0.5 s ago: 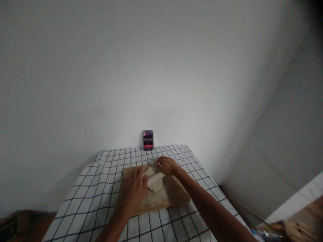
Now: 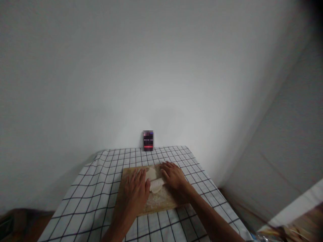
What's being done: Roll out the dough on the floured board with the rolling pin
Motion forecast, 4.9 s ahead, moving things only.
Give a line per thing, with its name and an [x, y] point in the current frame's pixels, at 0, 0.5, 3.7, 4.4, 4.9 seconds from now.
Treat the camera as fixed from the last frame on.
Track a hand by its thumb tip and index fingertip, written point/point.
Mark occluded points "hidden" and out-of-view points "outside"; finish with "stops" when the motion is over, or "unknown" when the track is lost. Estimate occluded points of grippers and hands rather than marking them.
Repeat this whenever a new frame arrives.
wooden rolling pin: [156, 184] [153, 176] [154, 175] [150, 178] [152, 176]
left hand: [147, 180]/[148, 171] [143, 170]/[144, 167] unknown
right hand: [162, 169]/[159, 167] [156, 161]/[158, 164] [158, 163]/[159, 168] [161, 169]/[164, 177] [162, 166]/[160, 168]

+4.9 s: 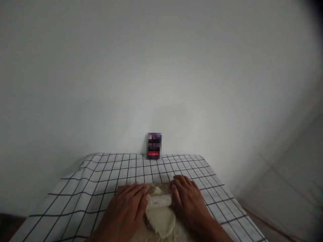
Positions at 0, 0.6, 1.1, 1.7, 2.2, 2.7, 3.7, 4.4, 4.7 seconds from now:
wooden rolling pin: [158, 201] [157, 193] [157, 198] [158, 202] [157, 192] [157, 193] [155, 192] [158, 198] [157, 189]
pale piece of dough: [160, 214] [157, 207] [157, 207] [158, 207] [159, 204] [158, 204] [156, 204] [158, 206] [157, 203]
left hand: [142, 198]/[152, 189] [141, 185]/[143, 188] [139, 192]/[142, 187] [142, 196]/[144, 186] [143, 186]/[145, 187] [142, 188]/[144, 187] [140, 186]/[145, 185] [141, 193]/[146, 188] [143, 179]/[146, 177]
right hand: [174, 187]/[170, 188] [172, 181]/[172, 189] [173, 190]/[169, 188] [174, 197]/[171, 188] [169, 183]/[169, 184] [172, 183]/[172, 187] [171, 181]/[170, 185] [173, 188]/[172, 190] [170, 174]/[169, 176]

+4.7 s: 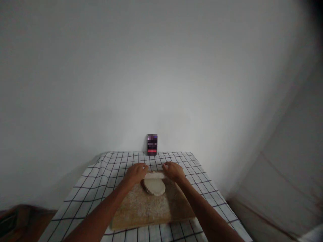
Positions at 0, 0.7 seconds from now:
left hand: [144, 169]/[146, 168] [145, 178]/[148, 176]
right hand: [163, 164]/[164, 167] [166, 173]/[166, 178]

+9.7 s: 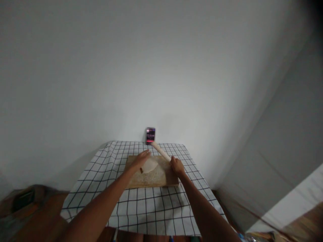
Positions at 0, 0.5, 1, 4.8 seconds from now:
left hand: [149, 153]/[148, 151] [143, 159]/[144, 159] [144, 157]/[144, 156] [145, 160]/[145, 157]

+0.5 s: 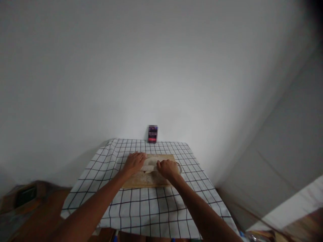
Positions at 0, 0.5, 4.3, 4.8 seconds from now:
right hand: [158, 161]/[162, 168] [160, 156]/[161, 158] [161, 163]/[161, 162] [161, 160]/[161, 159]

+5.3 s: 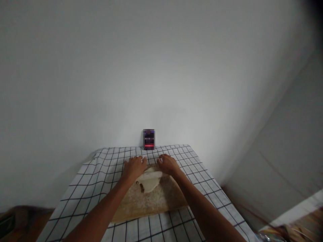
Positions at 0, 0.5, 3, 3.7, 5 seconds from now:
right hand: [158, 159]/[159, 159] [161, 163]/[161, 166] [161, 164]/[162, 165] [155, 156]/[157, 160] [158, 157]/[159, 160]

